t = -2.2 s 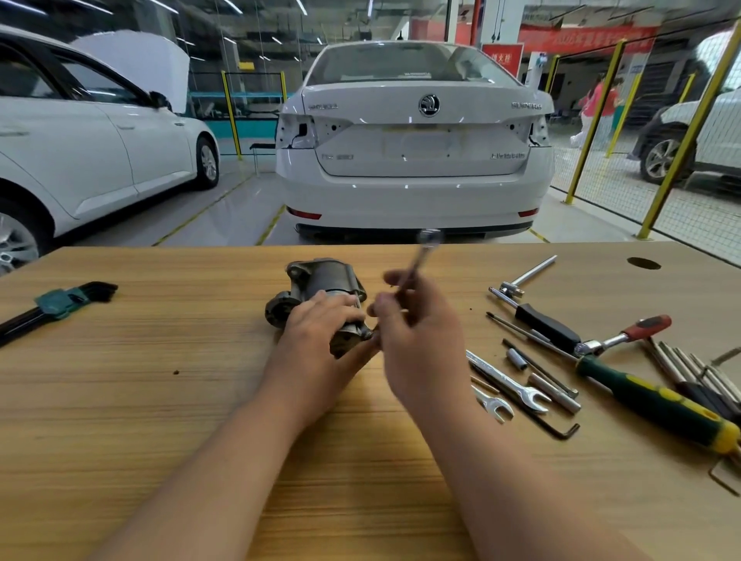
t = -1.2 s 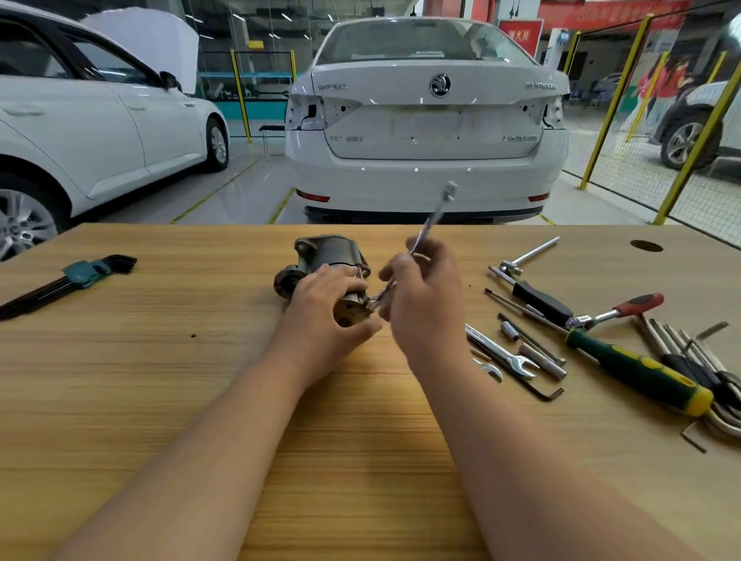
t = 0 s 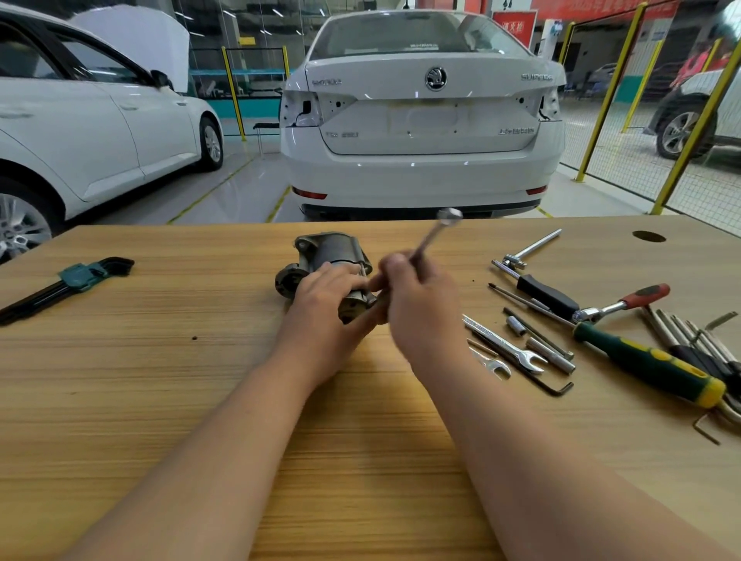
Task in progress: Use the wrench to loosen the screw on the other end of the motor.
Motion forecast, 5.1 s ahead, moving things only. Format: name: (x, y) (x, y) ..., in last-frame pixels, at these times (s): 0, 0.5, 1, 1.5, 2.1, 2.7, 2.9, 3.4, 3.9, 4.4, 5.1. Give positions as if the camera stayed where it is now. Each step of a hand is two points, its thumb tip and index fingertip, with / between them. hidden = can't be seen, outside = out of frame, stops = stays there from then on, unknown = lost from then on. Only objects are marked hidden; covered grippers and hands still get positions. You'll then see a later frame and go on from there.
silver combination wrench: (413, 258) (451, 249) (430, 300) (394, 256) (432, 290) (425, 285) (427, 278) (413, 229) (433, 296) (420, 266) (446, 283)
left hand: (383, 302)/(374, 271) (382, 314)/(371, 271) (379, 310)/(373, 275) (377, 306)/(374, 272) (380, 318)/(373, 269) (380, 317)/(373, 269) (382, 316)/(375, 269) (380, 313)/(371, 271) (381, 317)/(374, 273) (386, 308)/(373, 274) (389, 320)/(375, 274)
right hand: (393, 257)/(377, 264) (445, 233)/(433, 230) (416, 292)/(402, 292) (373, 257)/(361, 266) (420, 280)/(408, 279) (410, 282)/(411, 273) (411, 277)/(412, 269) (392, 234)/(383, 228) (420, 290)/(416, 283) (405, 262)/(395, 256) (438, 279)/(438, 265)

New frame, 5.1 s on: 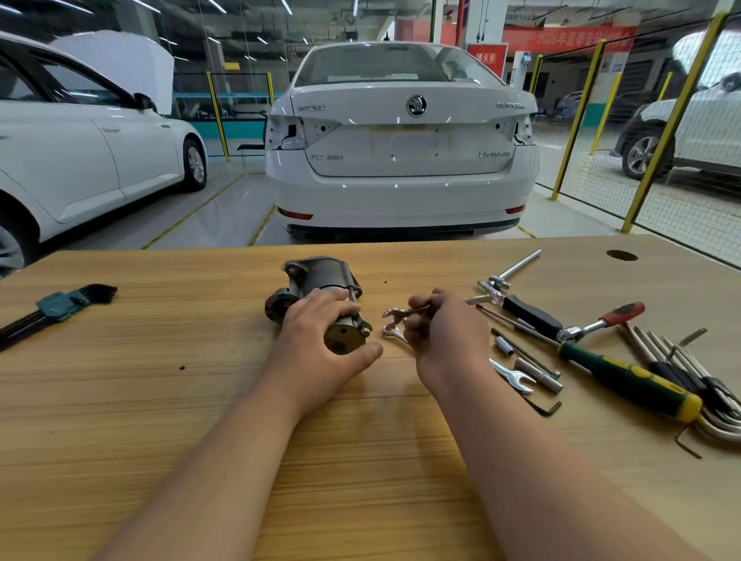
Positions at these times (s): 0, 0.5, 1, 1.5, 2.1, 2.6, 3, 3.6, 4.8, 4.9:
silver combination wrench: (435, 307) (423, 318) (397, 281) (446, 276) (422, 313) (330, 290) (431, 302) (412, 294) (425, 303) (425, 303)
left hand: (381, 346)/(366, 299) (375, 339)/(363, 299) (370, 334)/(363, 300) (375, 339)/(364, 299) (372, 333)/(363, 298) (352, 336)/(355, 322) (374, 340)/(364, 299) stops
right hand: (428, 303)/(427, 289) (407, 313)/(405, 304) (375, 286)/(364, 276) (430, 267)/(436, 248) (409, 307)/(409, 292) (324, 295)/(307, 268) (424, 302)/(427, 284) (398, 291)/(390, 276) (434, 276)/(406, 286) (432, 276)/(404, 285)

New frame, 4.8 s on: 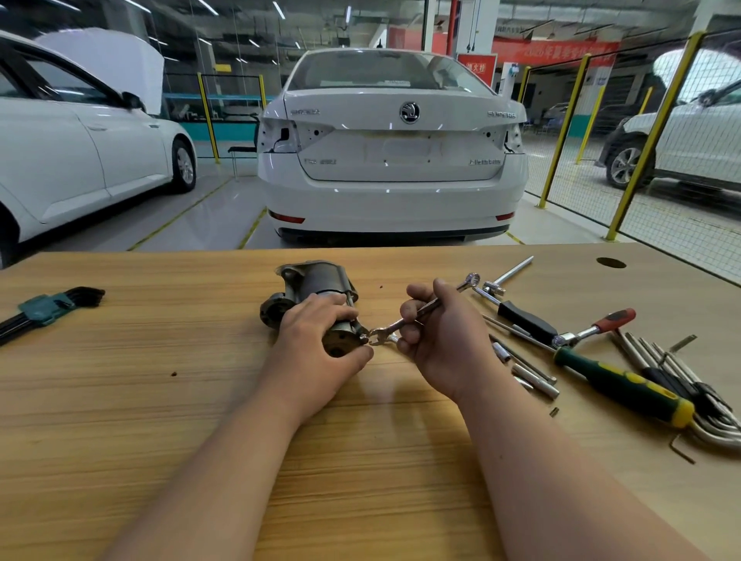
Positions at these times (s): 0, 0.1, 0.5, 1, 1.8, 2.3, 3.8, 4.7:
silver combination wrench: (424, 309) (424, 309) (378, 274) (424, 279) (319, 302) (434, 274) (433, 309) (410, 328)
left hand: (370, 347)/(361, 306) (371, 347)/(362, 307) (368, 337)/(361, 308) (373, 339)/(361, 301) (353, 332)/(354, 305) (375, 344)/(361, 302) (374, 345)/(362, 304) (371, 351)/(363, 307)
right hand: (432, 282)/(405, 291) (430, 281)/(402, 290) (361, 277)/(345, 289) (418, 269)/(402, 269) (315, 308)/(308, 302) (423, 272)/(422, 251) (427, 310)/(417, 302) (398, 331)/(395, 320)

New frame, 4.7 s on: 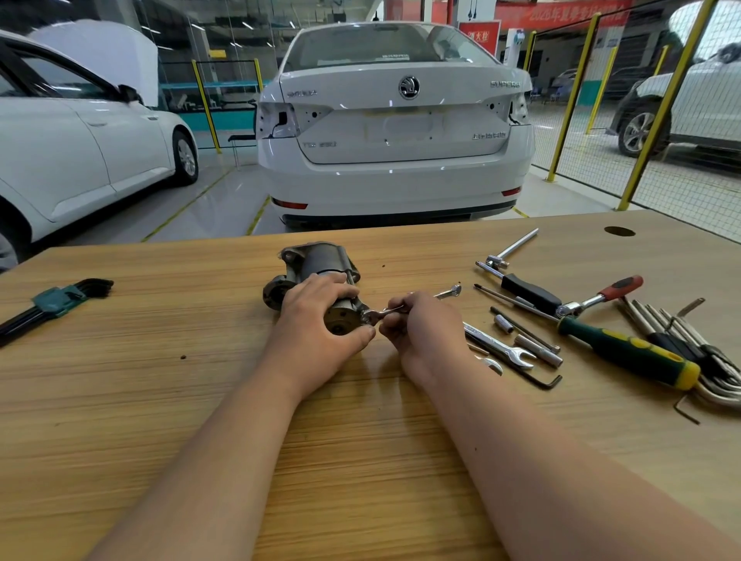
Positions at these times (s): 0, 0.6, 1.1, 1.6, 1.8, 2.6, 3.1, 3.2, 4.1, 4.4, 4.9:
silver combination wrench: (411, 303) (411, 295) (322, 278) (416, 291) (411, 286) (414, 281) (419, 292) (419, 293) (421, 287) (416, 286) (398, 248)
left hand: (373, 327)/(363, 284) (372, 322)/(363, 282) (355, 327)/(352, 297) (374, 321)/(362, 280) stops
right hand: (399, 307)/(396, 296) (402, 292)/(397, 286) (324, 288)/(310, 270) (408, 286)/(415, 273) (402, 280)/(409, 266) (409, 269)/(402, 267) (417, 285)/(414, 281) (416, 285)/(413, 282) (417, 279)/(411, 274) (412, 276)/(408, 273) (379, 253)/(372, 243)

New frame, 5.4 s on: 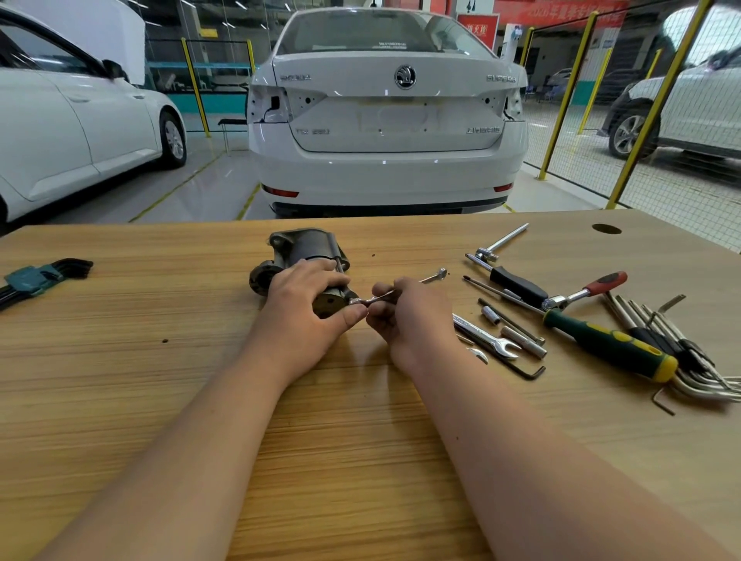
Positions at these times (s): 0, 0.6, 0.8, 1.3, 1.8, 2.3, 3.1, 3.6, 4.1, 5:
silver combination wrench: (399, 290) (367, 253) (305, 284) (412, 270) (407, 286) (379, 247) (402, 283) (402, 268) (376, 231) (407, 267)
left hand: (361, 303)/(349, 268) (355, 298)/(351, 271) (326, 315)/(325, 284) (363, 308)/(351, 268) (361, 307)/(349, 267) (359, 300)/(348, 267) (364, 314)/(350, 271) (363, 305)/(349, 269) stops
right hand: (394, 285)/(384, 284) (344, 258)/(337, 250) (305, 286)/(294, 268) (403, 265)/(399, 253) (397, 277)/(395, 271) (359, 255)/(350, 253) (397, 276)/(394, 267) (390, 259)/(387, 255) (359, 240)/(350, 230) (396, 261)/(393, 255)

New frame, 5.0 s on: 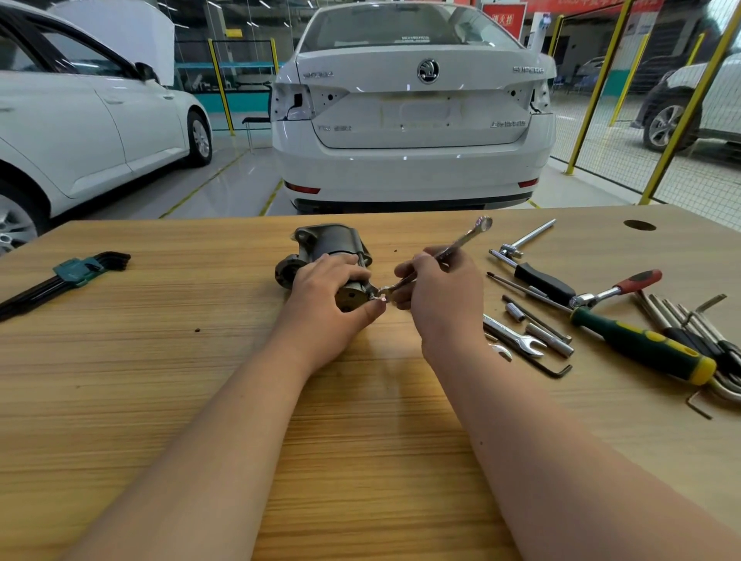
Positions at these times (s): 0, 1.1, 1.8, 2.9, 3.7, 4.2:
silver combination wrench: (432, 261) (428, 261) (429, 273) (432, 294) (307, 277) (432, 275)
left hand: (385, 298)/(373, 264) (386, 304)/(372, 262) (382, 298)/(370, 263) (380, 321)/(375, 262) (349, 310)/(343, 275) (387, 310)/(371, 261)
right hand: (420, 256)/(417, 249) (423, 247)/(413, 245) (422, 264)/(416, 260) (419, 285)/(410, 279) (311, 278)/(297, 263) (425, 268)/(419, 262)

